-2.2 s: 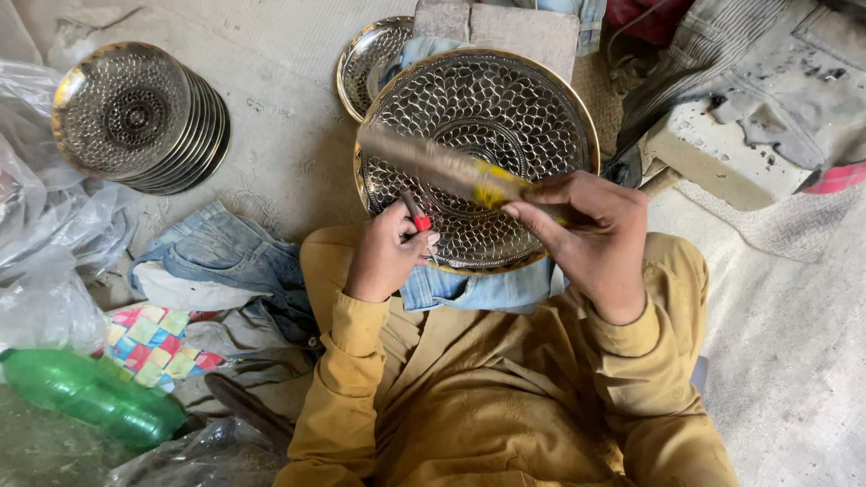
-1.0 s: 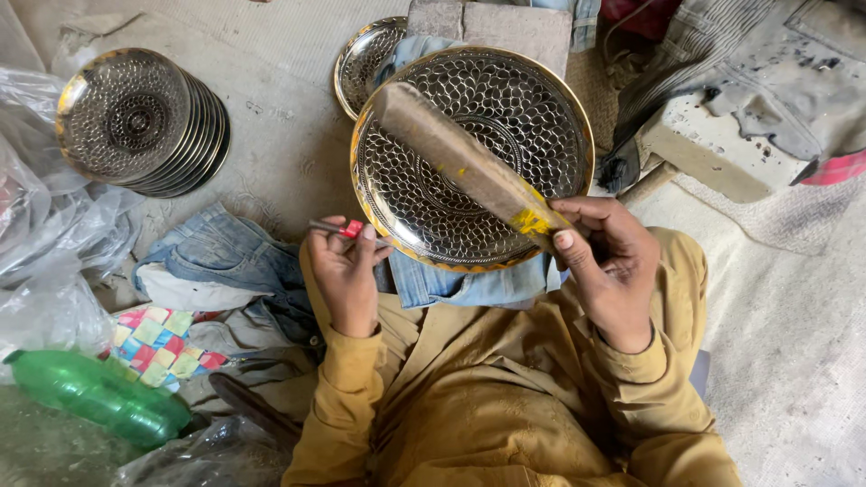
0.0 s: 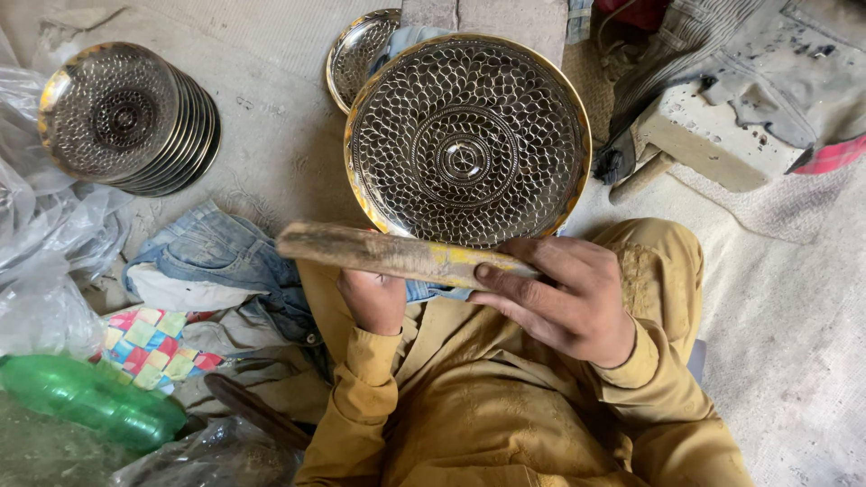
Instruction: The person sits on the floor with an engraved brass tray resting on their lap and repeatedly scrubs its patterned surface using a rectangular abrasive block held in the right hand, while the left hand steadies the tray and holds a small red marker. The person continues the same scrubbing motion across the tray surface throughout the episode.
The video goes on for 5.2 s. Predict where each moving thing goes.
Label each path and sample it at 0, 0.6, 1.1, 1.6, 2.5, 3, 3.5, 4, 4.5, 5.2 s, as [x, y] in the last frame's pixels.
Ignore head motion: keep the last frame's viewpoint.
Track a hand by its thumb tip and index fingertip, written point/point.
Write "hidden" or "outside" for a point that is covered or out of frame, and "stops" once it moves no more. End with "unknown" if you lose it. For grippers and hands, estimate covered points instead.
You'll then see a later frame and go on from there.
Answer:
wooden block with yellow handle: [417, 258] [404, 250] [419, 234] [400, 194] [455, 184] [442, 149] [454, 180] [513, 198] [541, 176] [436, 230]
small metal punch with red band: hidden hidden hidden [386, 223] [404, 211] [408, 211] [411, 210] [346, 209] [337, 211] hidden
left hand: [394, 246]/[367, 235] [392, 245]/[374, 238] [396, 236]/[379, 225] [403, 226]/[389, 218] [416, 222]/[403, 211] [419, 223]/[411, 213] [420, 224]/[413, 215] [358, 213]/[344, 207] [354, 207]/[333, 202] [383, 244]/[371, 234]
right hand: [481, 305]/[483, 270] [457, 295]/[454, 260] [448, 274]/[448, 236] [446, 245]/[453, 212] [481, 200]/[488, 179] [484, 196]/[491, 186] [487, 189]/[496, 181] [533, 266]/[542, 214] [529, 249]/[539, 208] [470, 233]/[412, 204]

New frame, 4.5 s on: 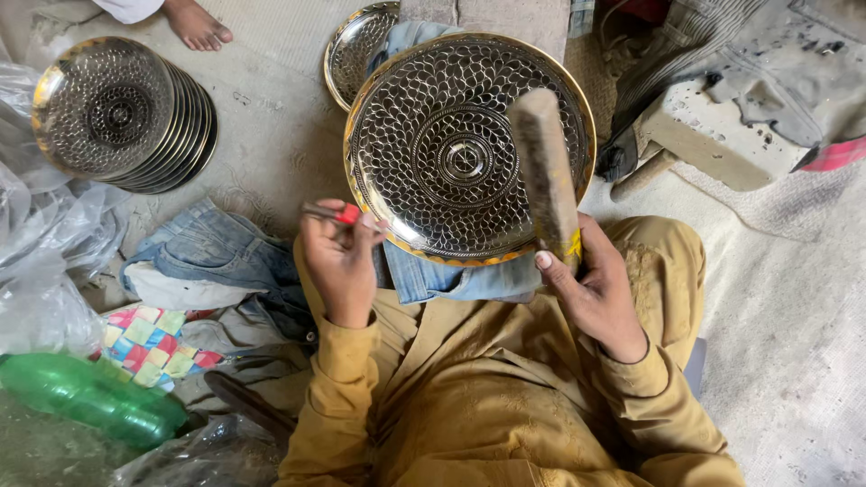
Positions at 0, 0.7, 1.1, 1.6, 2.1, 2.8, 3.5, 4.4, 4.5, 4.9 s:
wooden block with yellow handle: [548, 187] [445, 240] [450, 240] [454, 223] [432, 190] [471, 175] [466, 137] [490, 201] [487, 202] [485, 222]
small metal punch with red band: [348, 215] hidden hidden hidden [383, 220] [392, 209] [404, 207] [352, 194] [338, 180] [366, 228]
left hand: [364, 212]/[344, 206] [391, 247]/[379, 237] [392, 246]/[375, 238] [395, 237]/[377, 236] [400, 222]/[382, 227] [409, 215]/[390, 210] [416, 219]/[405, 210] [362, 193]/[352, 185] [350, 180]/[338, 176] [385, 226]/[365, 222]
right hand: [534, 257]/[544, 218] [477, 243]/[423, 215] [464, 249]/[416, 222] [461, 233]/[420, 197] [468, 197]/[430, 161] [494, 169]/[445, 137] [510, 157]/[470, 127] [532, 236]/[516, 178] [531, 240]/[518, 180] [535, 247]/[502, 185]

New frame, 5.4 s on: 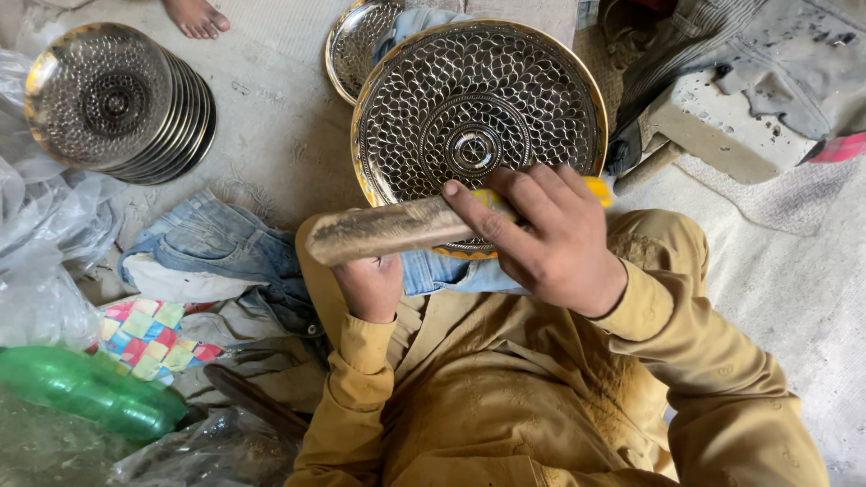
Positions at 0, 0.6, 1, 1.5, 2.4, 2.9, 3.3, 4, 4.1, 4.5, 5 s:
wooden block with yellow handle: [453, 218] [456, 224] [447, 212] [474, 177] [472, 126] [490, 151] [488, 157] [511, 239] [494, 208] [444, 233] [435, 232]
small metal punch with red band: hidden hidden hidden [387, 208] [403, 197] [409, 195] [409, 198] [349, 213] [367, 222] hidden hidden
left hand: [387, 232]/[370, 222] [391, 232]/[375, 222] [396, 227]/[377, 222] [402, 210]/[385, 205] [417, 209]/[403, 194] [416, 208]/[409, 194] [419, 202]/[405, 192] [363, 209]/[349, 207] [383, 221]/[364, 217] [389, 236]/[364, 217] [389, 236]/[373, 225]
right hand: [486, 218]/[443, 177] [466, 232]/[418, 194] [464, 225]/[422, 180] [471, 181]/[438, 143] [513, 156]/[472, 112] [511, 148]/[471, 116] [521, 174]/[474, 131] [491, 271]/[500, 236] [501, 259]/[506, 218] [518, 244]/[482, 196] [481, 235]/[430, 198]

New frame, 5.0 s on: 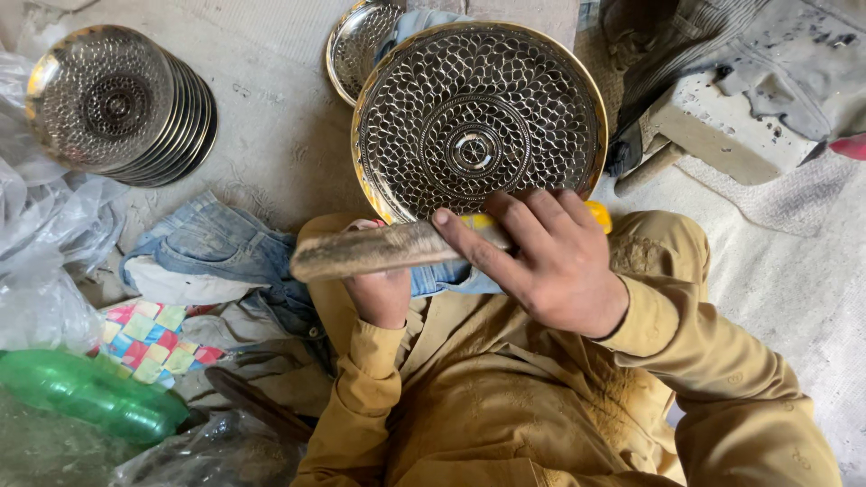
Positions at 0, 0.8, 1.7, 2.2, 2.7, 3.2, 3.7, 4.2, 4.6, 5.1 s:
large engraved metal tray with gold rim: [478, 139] [479, 141] [478, 139] [479, 137] [479, 136] [479, 135] [471, 133] [486, 147] [489, 147] [495, 150]
wooden block with yellow handle: [447, 239] [438, 212] [482, 169] [476, 137] [485, 139] [498, 150] [573, 254] [538, 348] [555, 319] [555, 289]
small metal punch with red band: hidden hidden [399, 203] [403, 199] [411, 198] [416, 197] [294, 203] [329, 205] [344, 206] [328, 233]
left hand: [398, 240]/[382, 230] [401, 228]/[385, 218] [416, 210]/[394, 201] [419, 210]/[401, 199] [428, 211]/[414, 198] [429, 211]/[418, 196] [313, 197]/[295, 193] [340, 197]/[321, 184] [355, 196]/[340, 184] [343, 226]/[327, 222]
right hand: [491, 243]/[442, 206] [483, 222]/[438, 178] [513, 171]/[461, 130] [523, 153]/[472, 128] [527, 150]/[481, 108] [532, 152]/[484, 107] [494, 265]/[502, 232] [475, 284]/[479, 277] [480, 279]/[489, 273] [483, 277]/[488, 266]

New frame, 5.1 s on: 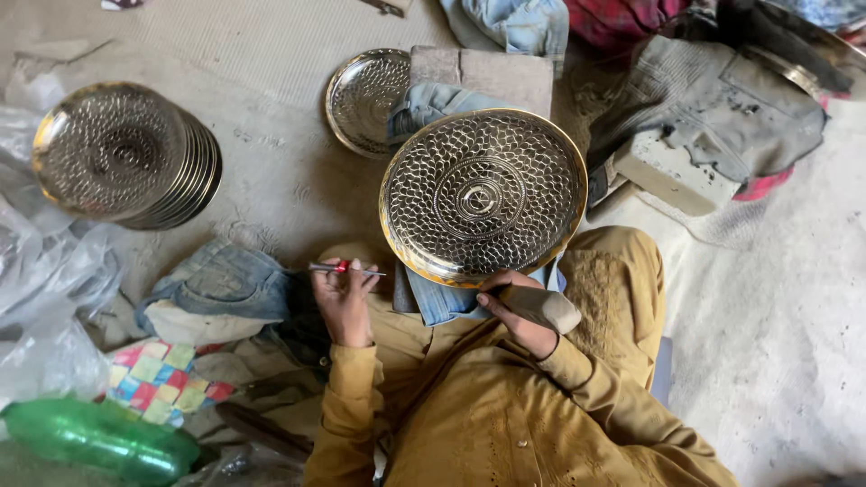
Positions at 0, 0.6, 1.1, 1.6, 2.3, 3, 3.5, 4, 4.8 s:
wooden block with yellow handle: [536, 306] [524, 261] [499, 244] [466, 253] [466, 251] [469, 251] [477, 234] [466, 214] [483, 195]
small metal punch with red band: [341, 268] [382, 247] [392, 268] hidden hidden hidden [401, 275] [413, 257] [424, 250]
left hand: [354, 261]/[339, 258] [392, 241]/[383, 235] [408, 268]/[392, 266] [408, 289]/[387, 273] [412, 289]/[402, 277] [413, 290]/[400, 279] [418, 272]/[404, 264] [427, 263]/[414, 258] [434, 258]/[425, 246]
right hand: [479, 299]/[482, 290] [512, 298]/[513, 283] [509, 289]/[508, 266] [520, 262]/[487, 220] [493, 259]/[443, 231] [487, 264]/[437, 235] [489, 247]/[448, 215] [493, 235]/[456, 190] [525, 218]/[477, 184]

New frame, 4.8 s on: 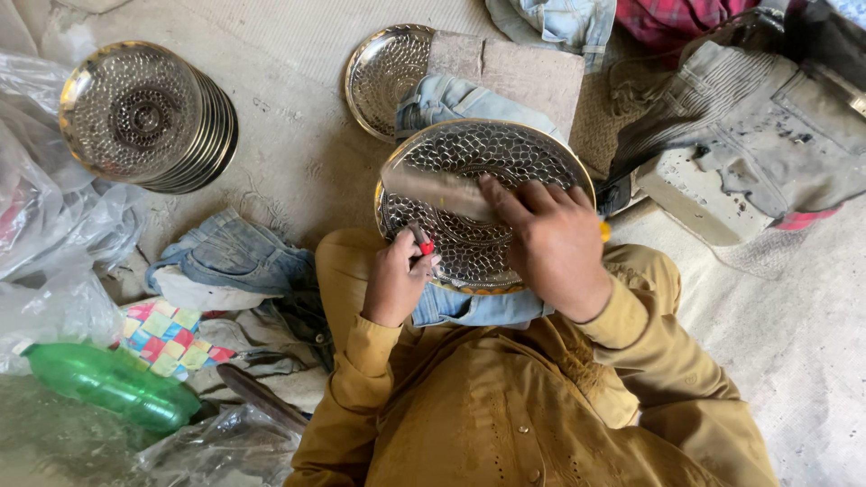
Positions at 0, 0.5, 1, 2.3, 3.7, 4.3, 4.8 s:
wooden block with yellow handle: [487, 203] [494, 208] [491, 226] [469, 269] [471, 243] [479, 218] [500, 222]
small metal punch with red band: [425, 246] [430, 247] [387, 246] hidden hidden [412, 249] [422, 246]
left hand: [434, 255]/[426, 242] [438, 258]/[429, 245] [395, 248]/[386, 243] [402, 281]/[389, 266] [413, 265]/[400, 256] [428, 257]/[412, 246] [433, 254]/[419, 244]
right hand: [528, 231]/[482, 191] [519, 231]/[486, 184] [537, 263]/[520, 209] [487, 283]/[445, 246] [482, 254]/[440, 217] [498, 233]/[464, 188] [512, 225]/[476, 187]

